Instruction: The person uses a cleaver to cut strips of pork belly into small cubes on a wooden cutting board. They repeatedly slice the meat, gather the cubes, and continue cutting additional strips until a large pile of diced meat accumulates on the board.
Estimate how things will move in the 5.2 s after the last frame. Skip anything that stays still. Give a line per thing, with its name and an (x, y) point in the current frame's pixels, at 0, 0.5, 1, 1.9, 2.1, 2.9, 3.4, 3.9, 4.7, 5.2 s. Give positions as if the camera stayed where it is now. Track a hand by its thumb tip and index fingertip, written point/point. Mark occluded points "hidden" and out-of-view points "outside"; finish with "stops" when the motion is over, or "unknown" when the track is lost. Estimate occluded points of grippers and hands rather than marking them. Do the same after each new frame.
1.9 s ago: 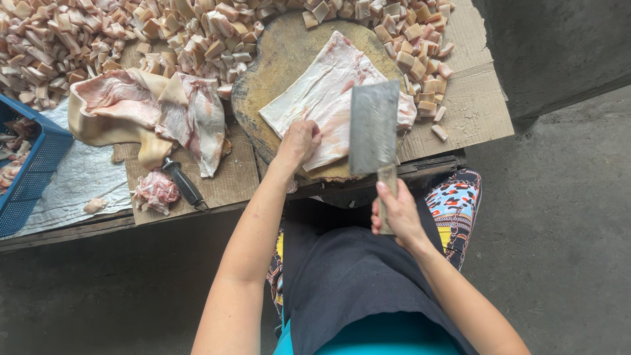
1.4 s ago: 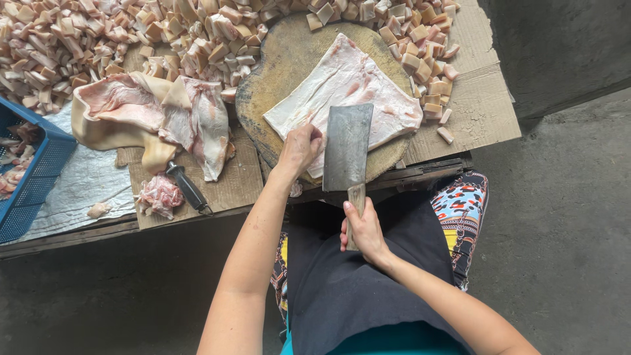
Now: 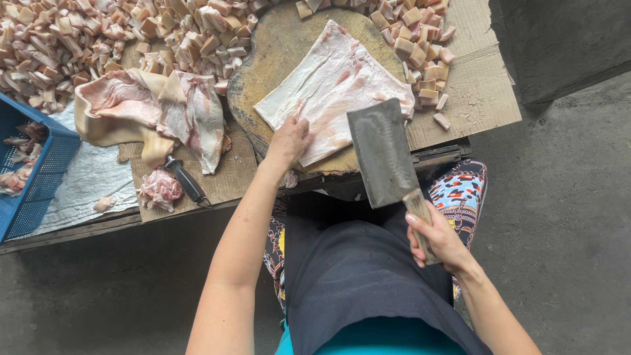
steel cleaver with wooden handle: (386, 163) (322, 138) (322, 158) (380, 145) (347, 157) (284, 148) (310, 180) (257, 154) (276, 132) (274, 104)
flat slab of pork belly: (335, 91) (336, 86) (334, 88) (327, 93) (330, 91) (325, 104) stops
small scrap of pork fat: hidden hidden hidden hidden hidden (267, 161) (260, 177) (254, 183) (165, 184) hidden
left hand: (314, 136)/(304, 138) (294, 136)/(289, 132) (294, 143)/(291, 141) (302, 142)/(283, 140) (285, 145)/(278, 143) (274, 157)/(269, 159) (258, 179)/(256, 177) (256, 182)/(255, 179) (187, 206)/(182, 184) (224, 143)/(222, 132)
right hand: (409, 217)/(407, 215) (330, 183)/(334, 183) (337, 205)/(343, 203) (392, 206)/(396, 203) (368, 212)/(373, 209) (322, 196)/(332, 184) (349, 227)/(358, 215) (297, 191)/(304, 172) (305, 180)/(317, 170) (310, 157)/(320, 137)

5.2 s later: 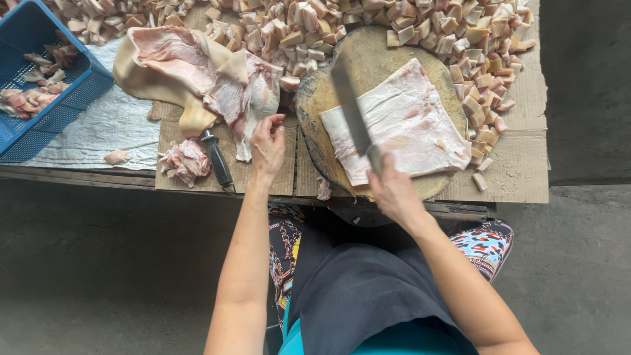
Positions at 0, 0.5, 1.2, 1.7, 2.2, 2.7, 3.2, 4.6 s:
steel cleaver with wooden handle: (353, 110) (495, 34) (351, 90) (364, 149) (357, 153) (349, 120) (472, 52) (476, 98)
strip of pork belly: hidden hidden (348, 149) (349, 171) (352, 177) (318, 185) (301, 144) (301, 144)
left hand: (281, 128)/(281, 118) (270, 135)/(270, 123) (338, 133)/(333, 131) (333, 173)/(337, 160) (332, 188)/(340, 175) (297, 174)/(301, 162) (274, 132)/(264, 107) (340, 169)/(349, 158)
right hand: (369, 170)/(384, 155) (431, 141)/(439, 135) (364, 143)/(371, 141) (390, 210)/(398, 199) (378, 212)/(391, 205) (366, 174)/(377, 172) (444, 140)/(451, 133) (460, 203)/(467, 193)

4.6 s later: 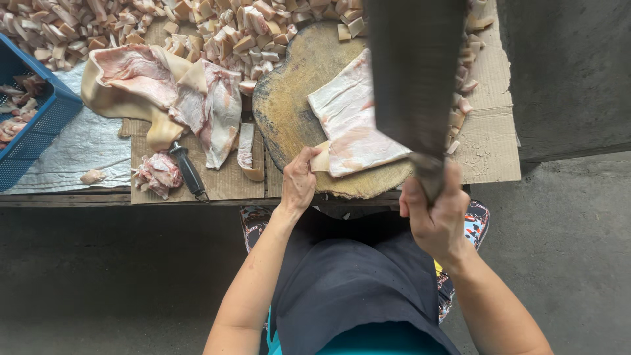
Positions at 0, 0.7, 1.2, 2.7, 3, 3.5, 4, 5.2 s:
steel cleaver with wooden handle: (416, 79) (317, 107) (333, 99) (432, 41) (326, 110) (333, 90) (353, 90) (341, 157)
flat slab of pork belly: (355, 118) (372, 111) (348, 135) (348, 135) (348, 135) (365, 122) (355, 138) (362, 124)
strip of pork belly: (323, 158) (323, 164) (253, 168) (243, 147) stops
strip of pork belly: hidden hidden hidden hidden (316, 149) (316, 143) (318, 159) (309, 189)
left hand: (309, 165)/(317, 152) (318, 174)/(320, 166) (231, 150)/(237, 133) (282, 159)/(273, 152) (308, 122)/(293, 112) (302, 138)/(311, 122) (312, 161)/(315, 146) (296, 185)/(299, 166)
right hand: (413, 186)/(423, 175) (340, 154)/(354, 149) (358, 153)/(366, 152) (378, 149)/(393, 139) (344, 166)/(358, 160) (358, 155)/(369, 149) (383, 184)/(393, 182) (367, 212)/(380, 207)

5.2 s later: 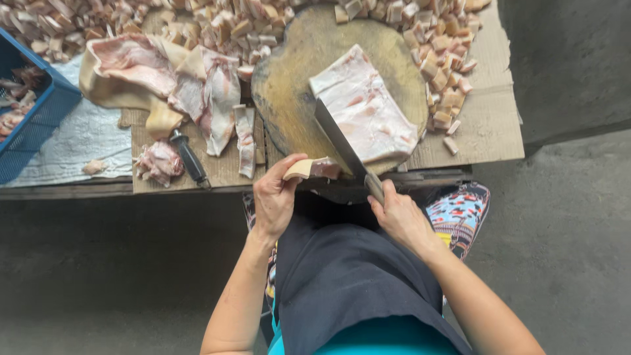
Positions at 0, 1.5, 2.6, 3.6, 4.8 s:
steel cleaver with wooden handle: (343, 143) (352, 53) (402, 49) (424, 17) (382, 100)
strip of pork belly: (314, 169) (246, 121) stops
strip of pork belly: hidden (338, 119) (328, 149) (259, 133) (259, 133)
left hand: (299, 170)/(302, 151) (322, 105)/(329, 96) (316, 159)/(319, 142) (252, 128)/(240, 106) (325, 75)/(324, 74)
right hand: (371, 197)/(383, 192) (368, 114)/(379, 117) (412, 145)/(422, 141) (403, 101)/(417, 95) (401, 169)/(413, 158)

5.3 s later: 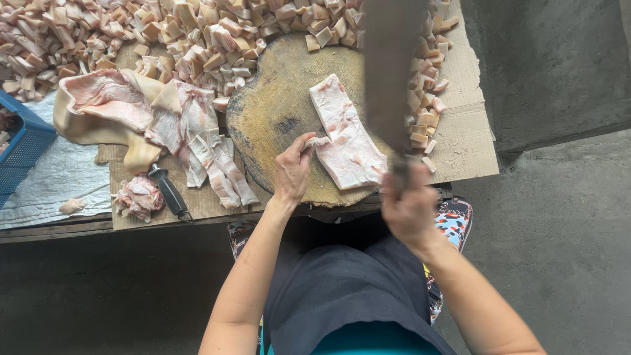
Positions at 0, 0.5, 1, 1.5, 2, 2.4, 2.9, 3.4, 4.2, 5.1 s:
steel cleaver with wooden handle: (392, 79) (330, 107) (344, 161) (363, 106) (334, 116) (299, 68) (291, 73) (337, 96) (312, 109) (333, 137)
flat slab of pork belly: (345, 134) (346, 123) (346, 123) (344, 126) (321, 140) (320, 139) (320, 139) (315, 126) (317, 105) (317, 105)
strip of pork belly: (323, 153) (330, 172) (322, 175) (218, 173) (220, 163) stops
strip of pork belly: hidden hidden hidden hidden hidden hidden hidden hidden (312, 149) (304, 171)
left hand: (312, 145)/(313, 133) (303, 181)/(308, 162) (297, 181)/(304, 161) (181, 168)/(188, 151) (211, 134)/(205, 116) (233, 122)/(224, 104) (307, 117)/(292, 111) (281, 105)/(284, 99) (295, 146)/(298, 139) (292, 186)/(296, 169)
right hand: (381, 176)/(392, 165) (354, 158)/(366, 150) (373, 211)/(388, 204) (388, 169)/(399, 163) (358, 169)/(370, 164) (329, 142)/(342, 134) (315, 120)/(327, 117) (359, 157)/(372, 152) (342, 163)/(354, 157) (360, 191)/(374, 184)

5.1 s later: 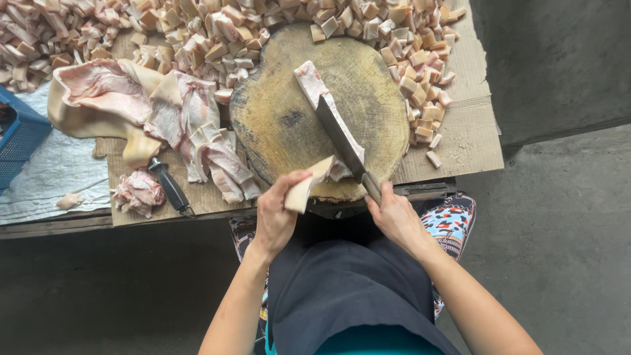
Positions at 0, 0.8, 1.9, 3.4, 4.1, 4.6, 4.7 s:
steel cleaver with wooden handle: (342, 141) (412, 162) (403, 148) (384, 81) (364, 118) (419, 72) (361, 114)
flat slab of pork belly: (325, 104) (325, 104) (340, 129) (344, 156) (337, 155) stops
strip of pork belly: (317, 175) (276, 127) stops
left hand: (302, 188)/(306, 172) (297, 85)/(286, 60) (319, 89)/(298, 70) (290, 165)/(284, 155) (293, 166)/(287, 160) stops
right hand: (368, 195)/(382, 188) (428, 230)/(437, 223) (410, 206)/(426, 205) (396, 156)/(408, 149) (384, 168)/(398, 158) (404, 155)/(413, 151) (379, 169)/(392, 161)

